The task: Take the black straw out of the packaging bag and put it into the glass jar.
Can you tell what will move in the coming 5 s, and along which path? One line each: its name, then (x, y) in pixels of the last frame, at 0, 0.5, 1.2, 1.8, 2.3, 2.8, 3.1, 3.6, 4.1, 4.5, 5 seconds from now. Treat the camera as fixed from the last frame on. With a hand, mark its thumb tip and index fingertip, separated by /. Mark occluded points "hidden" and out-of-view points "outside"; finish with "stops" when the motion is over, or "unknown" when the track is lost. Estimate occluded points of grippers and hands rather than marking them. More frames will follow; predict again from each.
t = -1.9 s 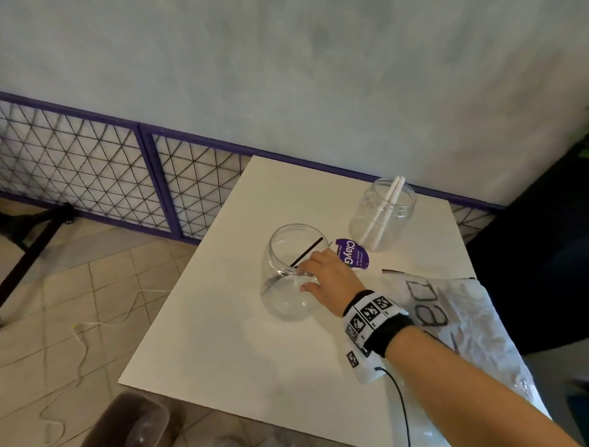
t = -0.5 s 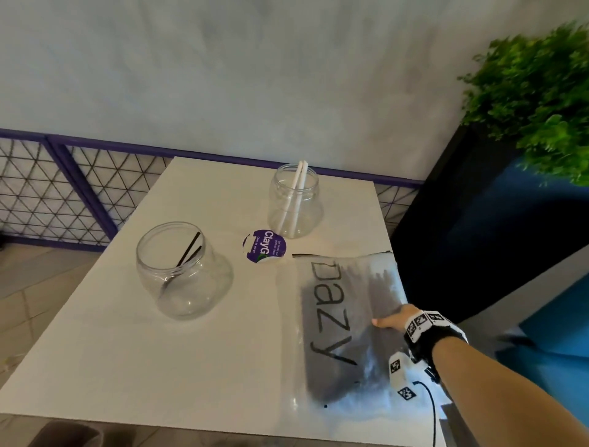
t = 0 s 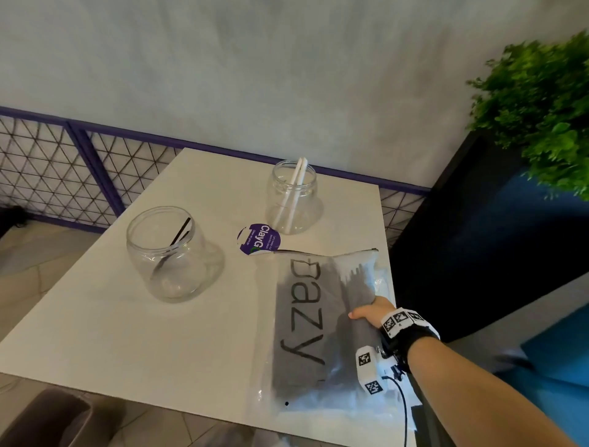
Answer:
translucent Dazy zip bag of black straws: hidden (241, 294) (150, 279) (128, 277) (129, 277) (160, 270) (156, 265) (153, 269) (167, 275) (177, 286) (175, 302)

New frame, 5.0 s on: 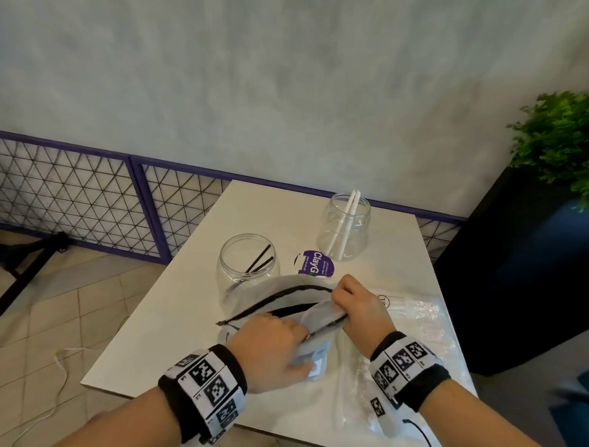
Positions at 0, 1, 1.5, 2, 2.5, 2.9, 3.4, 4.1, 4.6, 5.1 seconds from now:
translucent Dazy zip bag of black straws: (285, 321) (296, 327) (297, 344) (296, 343) (293, 340) (281, 341) (273, 345) (272, 347) stops
left hand: (311, 359)/(302, 341) (297, 355)/(300, 344) (302, 347)/(308, 281) (290, 355)/(298, 315) (293, 337)/(292, 314) (292, 322)/(289, 296) (260, 290)/(267, 295) (268, 331)/(274, 288) (229, 327)/(227, 327) (236, 339)/(236, 334)
right hand: (342, 312)/(338, 307) (336, 337)/(324, 300) (333, 334)/(307, 309) (339, 334)/(327, 319) (302, 376)/(309, 311) (297, 342)/(310, 296) (289, 355)/(297, 297) (284, 357)/(291, 306) (282, 355)/(294, 324) (281, 348)/(291, 315)

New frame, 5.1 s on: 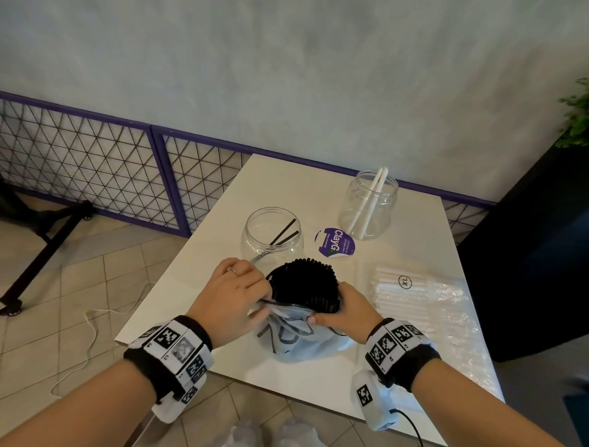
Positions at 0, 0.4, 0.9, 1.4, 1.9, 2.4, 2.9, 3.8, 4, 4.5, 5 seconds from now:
translucent Dazy zip bag of black straws: (299, 321) (301, 322) (304, 324) (297, 335) (276, 328) (251, 327) (252, 333) (230, 329) (227, 327) (228, 325) (231, 320)
bunch of black straws: hidden hidden hidden hidden hidden hidden hidden (263, 291) (256, 290) (257, 291) (262, 274)
left hand: (265, 308)/(265, 303) (280, 320)/(266, 307) (274, 331)/(272, 330) (294, 337)/(282, 283) (265, 322)/(243, 292) (247, 308)/(231, 286) (261, 331)/(257, 248) (246, 307)/(252, 271) (231, 295)/(235, 280) (241, 297)/(250, 278) (232, 294)/(234, 287)
right hand: (307, 319)/(318, 288) (305, 317)/(315, 291) (312, 319)/(323, 297) (289, 330)/(294, 295) (286, 315)/(287, 304) (260, 330)/(277, 268) (266, 312)/(277, 292) (247, 305)/(249, 293) (237, 305)/(245, 290) (234, 311)/(240, 298) (251, 267)/(253, 267)

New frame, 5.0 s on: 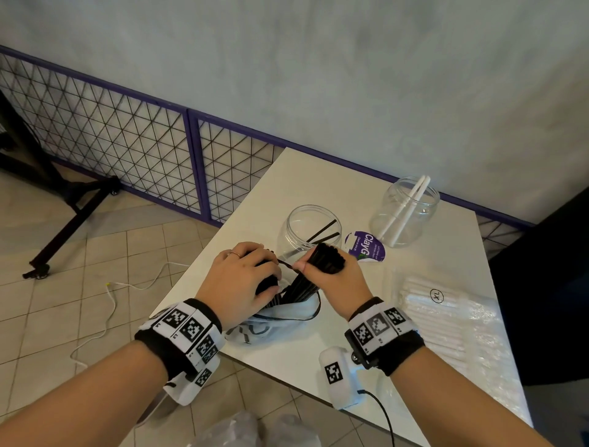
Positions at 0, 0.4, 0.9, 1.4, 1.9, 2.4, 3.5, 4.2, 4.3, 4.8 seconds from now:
translucent Dazy zip bag of black straws: (274, 315) (274, 310) (277, 304) (276, 300) (273, 307) (261, 318) (264, 316) (270, 312) stops
bunch of black straws: (311, 274) (377, 190) (323, 222) (310, 221) stops
bunch of black straws: hidden hidden hidden hidden hidden hidden (290, 277) (314, 257) (327, 243) (338, 201)
left hand: (278, 290)/(278, 282) (275, 286)/(277, 280) (279, 283)/(279, 277) (280, 279)/(279, 274) (279, 277)/(279, 272) (280, 283)/(282, 257) (276, 276)/(278, 267) (269, 272)/(271, 268) stops
right hand: (299, 265)/(301, 266) (393, 165)/(393, 164) (322, 202)/(331, 211) (326, 205)/(337, 189) (292, 275)/(285, 272) (271, 294)/(269, 258) (270, 291)/(276, 285) (311, 239)/(309, 240) (329, 215)/(326, 215) (337, 175)/(340, 172)

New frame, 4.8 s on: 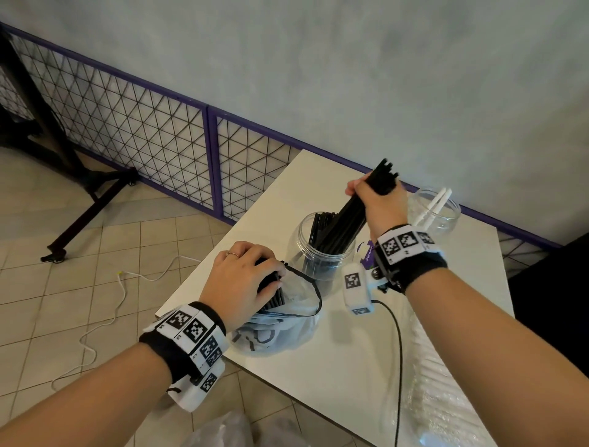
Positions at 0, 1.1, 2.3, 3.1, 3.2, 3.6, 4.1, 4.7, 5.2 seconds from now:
translucent Dazy zip bag of black straws: (278, 318) (277, 312) (276, 313) (277, 312) (277, 310) (277, 312) (276, 312) (264, 321) (264, 320)
bunch of black straws: (354, 212) (322, 234) (321, 238) (322, 236) (319, 235) (321, 235) (321, 235) (326, 238) (326, 238)
left hand: (278, 282)/(281, 277) (277, 282)/(280, 275) (276, 281)/(280, 272) (277, 280)/(280, 271) (277, 280)/(281, 271) (276, 280)/(280, 270) (277, 280)/(282, 271) (240, 324)/(211, 237) (258, 326)/(253, 274)
right hand: (354, 185)/(358, 181) (306, 221)/(332, 188) (313, 213)/(308, 214) (313, 218)/(322, 196) (309, 221)/(315, 202) (325, 206)/(324, 204) (325, 222)/(324, 204) (270, 312)/(285, 278) (247, 316)/(258, 266)

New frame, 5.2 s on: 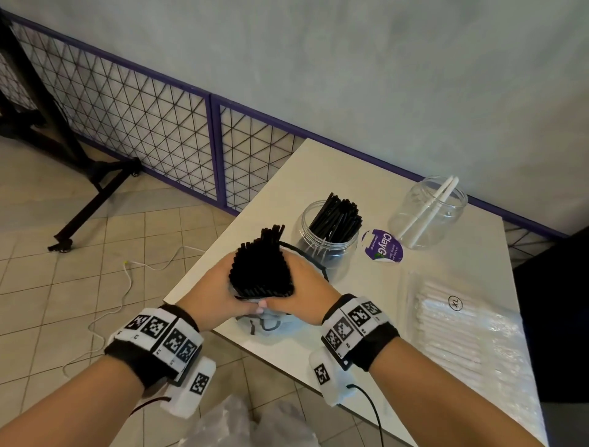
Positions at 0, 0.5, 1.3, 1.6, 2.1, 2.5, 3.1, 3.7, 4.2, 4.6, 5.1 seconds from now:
translucent Dazy zip bag of black straws: (271, 304) (261, 302) (264, 298) (267, 297) stops
bunch of black straws: hidden (281, 269) (317, 247) (335, 235) (394, 179) (335, 208) (329, 218) (329, 218) hidden hidden hidden
bunch of black straws: hidden hidden hidden hidden hidden hidden hidden (289, 252) (301, 244) (357, 199) (367, 192)
left hand: (265, 310)/(261, 259) (257, 299)/(249, 257) (250, 290)/(243, 255) (253, 289)/(243, 251) (253, 288)/(244, 250) (254, 288)/(245, 251) (254, 288)/(241, 252) (249, 284)/(238, 245) stops
right hand: (255, 300)/(265, 252) (258, 291)/(266, 268) (306, 229)/(304, 236) (329, 208)/(326, 213) (401, 147)/(403, 148) (325, 181)/(344, 176) (281, 280)/(299, 236) (269, 254)/(276, 248) (290, 226)/(290, 224) (365, 161)/(368, 157) (373, 152)/(380, 149)

